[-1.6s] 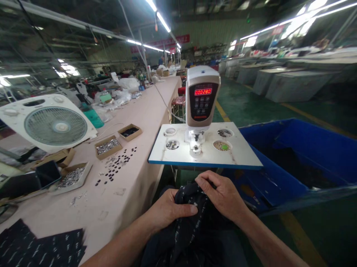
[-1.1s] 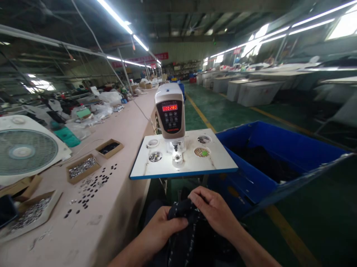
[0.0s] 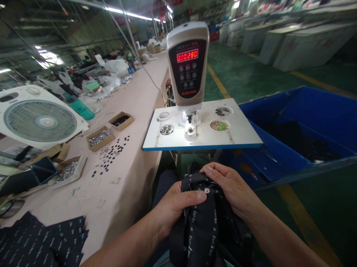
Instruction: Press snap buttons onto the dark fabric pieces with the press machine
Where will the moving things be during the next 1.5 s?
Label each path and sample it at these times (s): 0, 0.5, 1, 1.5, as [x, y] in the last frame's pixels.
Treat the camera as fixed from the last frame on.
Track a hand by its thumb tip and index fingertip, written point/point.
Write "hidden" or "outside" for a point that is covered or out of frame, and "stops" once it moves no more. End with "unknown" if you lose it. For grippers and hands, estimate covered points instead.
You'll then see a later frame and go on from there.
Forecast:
dark patterned fabric piece: [202, 221] [202, 222] [206, 203] [202, 197]
left hand: [204, 194]/[208, 192] [212, 198]/[207, 198] [211, 196]/[209, 202] unknown

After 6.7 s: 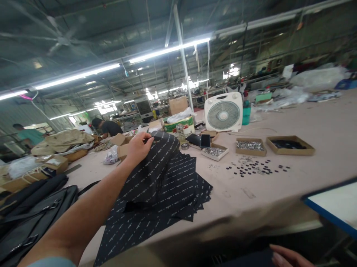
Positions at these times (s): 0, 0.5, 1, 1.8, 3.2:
dark patterned fabric piece: [153, 167] [205, 176] [245, 237] outside outside
left hand: [150, 139]/[148, 141] [238, 236]/[237, 232] outside outside outside

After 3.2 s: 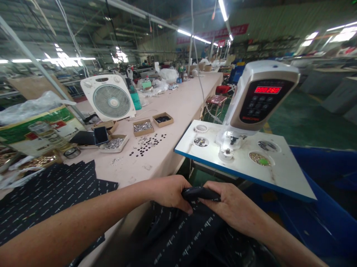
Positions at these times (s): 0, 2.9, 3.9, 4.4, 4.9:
dark patterned fabric piece: [192, 234] [167, 192] [194, 248] [196, 257] [199, 257]
small metal snap button: hidden [161, 151] [203, 230] [202, 237] hidden
left hand: [191, 213]/[190, 206] [196, 214]/[197, 207] [191, 238]/[198, 239] [191, 240]/[199, 241] [189, 240]/[195, 239]
right hand: [201, 195]/[209, 204] [163, 151]/[163, 153] [208, 235]/[203, 227] [209, 241]/[199, 232] outside/[197, 230]

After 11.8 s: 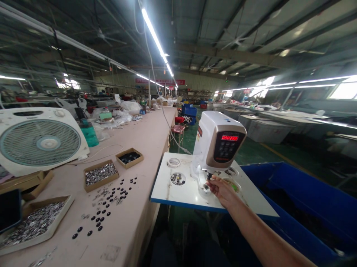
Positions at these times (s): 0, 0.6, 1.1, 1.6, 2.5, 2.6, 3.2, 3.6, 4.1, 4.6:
dark patterned fabric piece: hidden hidden outside outside [216, 234] [214, 227] [211, 218] [210, 219] [208, 221] [208, 222]
right hand: [208, 180]/[212, 176] [210, 180]/[211, 177] outside/[195, 236] [227, 261]/[226, 257] [215, 197]/[218, 204] [213, 192]/[215, 198] [209, 180]/[211, 185] [208, 181]/[209, 186] [209, 181]/[207, 183] [210, 180]/[207, 184]

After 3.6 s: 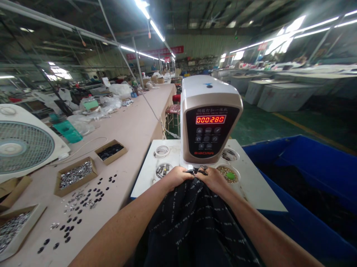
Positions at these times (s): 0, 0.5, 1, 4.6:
dark patterned fabric piece: [195, 219] [193, 220] [194, 220] outside
left hand: [193, 178]/[191, 179] [192, 177]/[188, 174] [190, 177]/[188, 174] outside

